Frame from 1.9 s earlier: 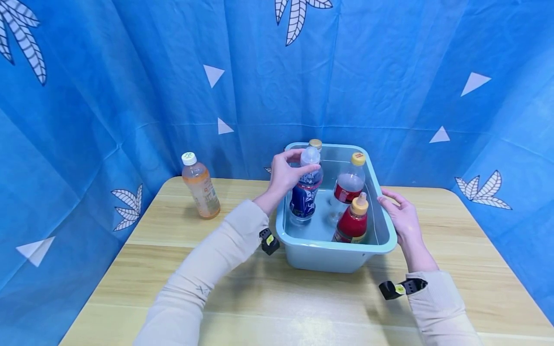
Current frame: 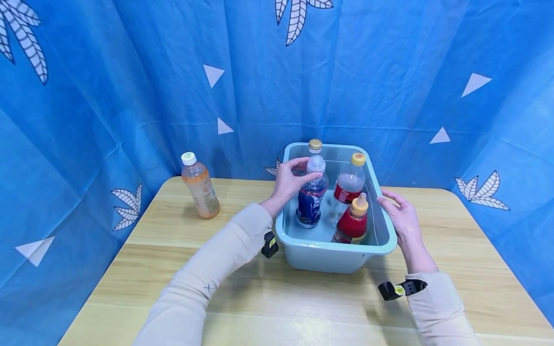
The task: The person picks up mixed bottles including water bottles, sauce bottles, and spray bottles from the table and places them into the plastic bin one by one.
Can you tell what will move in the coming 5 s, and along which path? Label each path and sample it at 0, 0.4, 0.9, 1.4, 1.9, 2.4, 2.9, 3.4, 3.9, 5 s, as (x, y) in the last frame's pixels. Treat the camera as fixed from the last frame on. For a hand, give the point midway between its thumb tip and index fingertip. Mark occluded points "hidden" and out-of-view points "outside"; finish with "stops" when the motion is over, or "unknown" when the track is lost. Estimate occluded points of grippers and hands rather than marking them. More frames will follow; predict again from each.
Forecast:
left hand: (312, 165) (312, 165) (308, 164) (296, 164) (273, 166) (249, 170) (223, 174) (200, 174) (183, 170) (185, 158)

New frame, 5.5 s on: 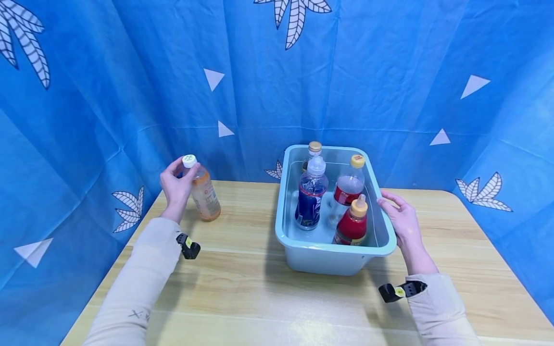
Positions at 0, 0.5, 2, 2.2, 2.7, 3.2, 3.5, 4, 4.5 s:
clear bottle with orange band and white cap: (202, 188) (207, 190) (232, 182) (235, 180) (242, 171) (252, 161) (262, 159) (281, 166) (299, 177)
left hand: (186, 160) (188, 160) (219, 147) (223, 144) (234, 133) (246, 122) (256, 119) (276, 124) (295, 136)

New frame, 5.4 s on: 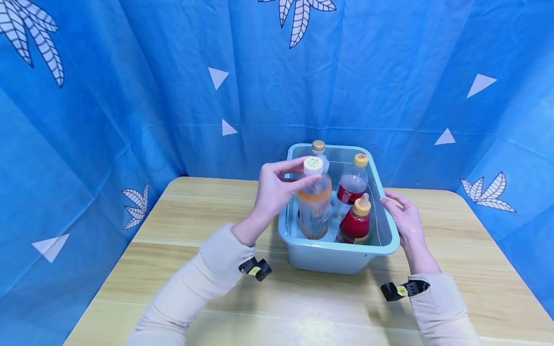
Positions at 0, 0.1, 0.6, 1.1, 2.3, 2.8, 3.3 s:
clear bottle with orange band and white cap: (313, 202) (314, 204) (315, 212) (315, 217) (315, 220) (315, 221) hidden
left hand: (310, 166) (310, 169) (312, 183) (315, 191) (315, 196) (315, 196) unknown

